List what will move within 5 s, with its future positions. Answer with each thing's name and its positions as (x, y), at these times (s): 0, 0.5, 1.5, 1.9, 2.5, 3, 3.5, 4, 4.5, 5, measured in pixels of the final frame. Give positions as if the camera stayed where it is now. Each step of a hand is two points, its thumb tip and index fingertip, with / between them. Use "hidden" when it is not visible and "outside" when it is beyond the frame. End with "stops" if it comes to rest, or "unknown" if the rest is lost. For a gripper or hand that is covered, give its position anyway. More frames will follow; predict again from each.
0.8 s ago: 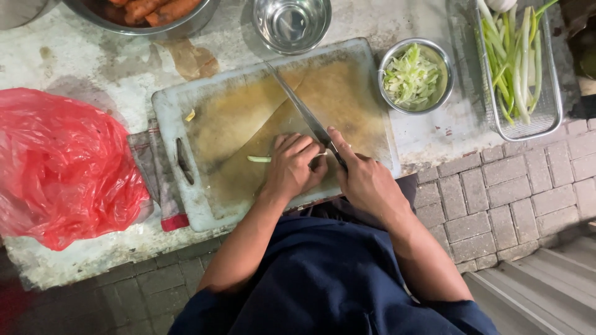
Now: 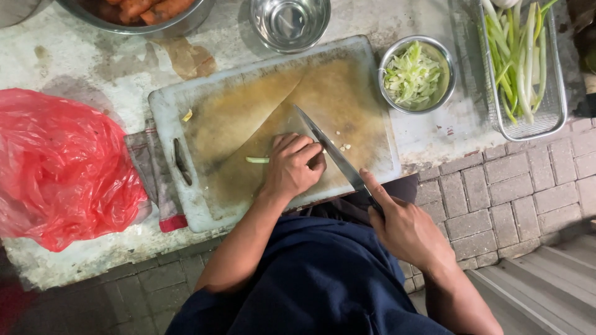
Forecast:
chef's knife with black handle: (341, 162) (323, 142) (350, 134) (422, 112) (448, 113) (455, 118) (489, 152) (460, 181) (377, 198) (361, 200)
single green onion stalk: (282, 158) (283, 159) (245, 163) stops
small pile of chopped onion bits: (346, 146) (346, 146) (346, 146) (346, 146) (346, 146) (346, 146) (346, 146) (346, 146) (330, 146) (329, 146)
left hand: (319, 152)/(318, 155) (320, 150)/(317, 159) (304, 142)/(299, 127) (446, 153)/(464, 115) (459, 142)/(475, 103) (432, 128)/(447, 84) (419, 119)/(434, 75) (414, 65)/(392, 64) (326, 147)/(329, 125) (329, 151)/(333, 136)
right hand: (373, 215)/(362, 175) (354, 191)/(343, 151) (391, 180)/(389, 164) (449, 163)/(456, 149) (473, 157)/(483, 146) (478, 170)/(490, 158) (513, 202)/(526, 194) (488, 235)/(486, 209) (411, 237)/(402, 218) (390, 235)/(383, 213)

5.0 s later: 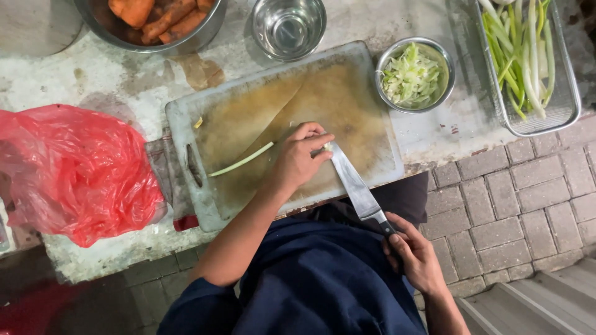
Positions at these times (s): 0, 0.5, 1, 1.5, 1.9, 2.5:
chef's knife with black handle: (364, 201) (364, 198) (447, 184) (451, 183) (457, 187) (461, 168)
small pile of chopped onion bits: (328, 147) (331, 136) (419, 75) hidden hidden hidden
left hand: (331, 153)/(333, 138) (335, 146)/(338, 141) (424, 80)/(424, 66) (400, 72)/(407, 71) (340, 113)/(325, 123) (325, 144)/(314, 152)
right hand: (393, 236)/(387, 214) (396, 235)/(388, 212) (471, 240)/(474, 206) (481, 240)/(482, 212) (478, 246)/(481, 218) (476, 229)/(480, 202)

